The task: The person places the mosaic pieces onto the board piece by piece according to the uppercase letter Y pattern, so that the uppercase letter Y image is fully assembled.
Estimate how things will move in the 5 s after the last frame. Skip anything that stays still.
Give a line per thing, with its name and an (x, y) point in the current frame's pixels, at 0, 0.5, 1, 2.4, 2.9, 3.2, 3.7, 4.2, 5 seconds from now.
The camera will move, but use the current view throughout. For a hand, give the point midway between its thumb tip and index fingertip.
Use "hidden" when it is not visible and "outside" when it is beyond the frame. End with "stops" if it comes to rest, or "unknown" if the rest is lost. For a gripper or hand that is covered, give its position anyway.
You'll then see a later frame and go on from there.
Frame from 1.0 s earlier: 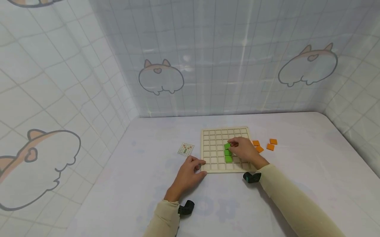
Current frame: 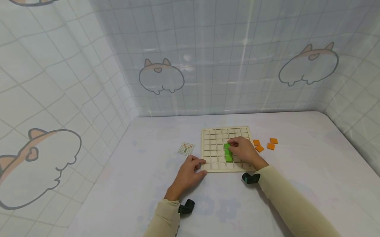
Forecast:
right hand: (224, 146) (224, 145) (243, 145) (255, 148) (255, 149) (255, 150) (256, 151) (256, 150) (251, 145)

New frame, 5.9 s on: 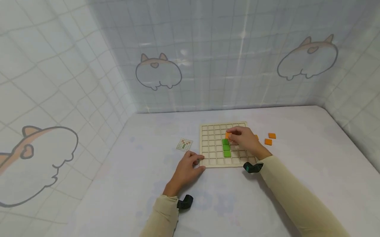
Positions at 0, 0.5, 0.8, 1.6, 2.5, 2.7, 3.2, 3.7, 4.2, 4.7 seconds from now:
orange square mosaic tile: (229, 136) (221, 133) (220, 134) (219, 136) stops
right hand: (223, 134) (217, 133) (216, 134) stops

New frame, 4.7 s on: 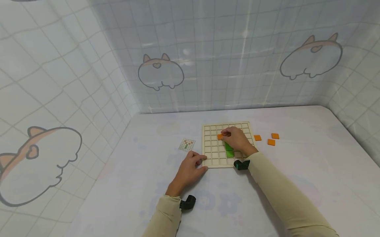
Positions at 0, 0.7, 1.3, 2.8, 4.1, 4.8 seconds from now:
right hand: (217, 136) (225, 135) (246, 137) (268, 144) (269, 141) (273, 135)

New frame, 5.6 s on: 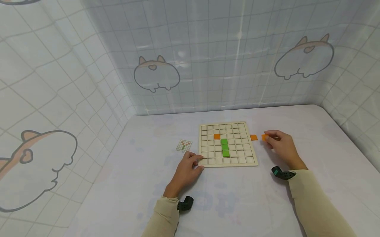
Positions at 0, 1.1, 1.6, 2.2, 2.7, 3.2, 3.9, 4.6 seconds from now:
orange square mosaic tile: (265, 138) (230, 132) (218, 131) (215, 126) (212, 127) (212, 129) stops
right hand: (262, 136) (227, 132) (213, 130) (210, 125) (207, 127) (207, 129) stops

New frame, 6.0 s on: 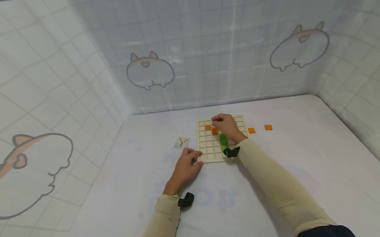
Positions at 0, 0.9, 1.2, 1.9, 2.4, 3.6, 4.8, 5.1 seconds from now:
orange square mosaic tile: (252, 130) hidden hidden (252, 130) (252, 131) (253, 131) (249, 123) (241, 123)
right hand: (207, 121) (225, 122) (238, 123) (250, 128) (248, 131) (250, 131) (245, 122) (237, 120)

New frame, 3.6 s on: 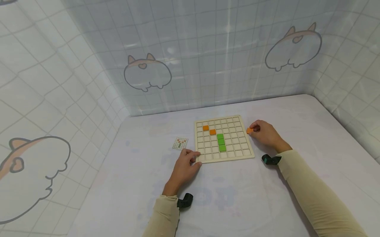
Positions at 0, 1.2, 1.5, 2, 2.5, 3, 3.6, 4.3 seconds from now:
orange square mosaic tile: (250, 131) (245, 123) (238, 123) (229, 125) (228, 128) stops
right hand: (247, 131) (242, 122) (234, 120) (225, 123) (224, 126) stops

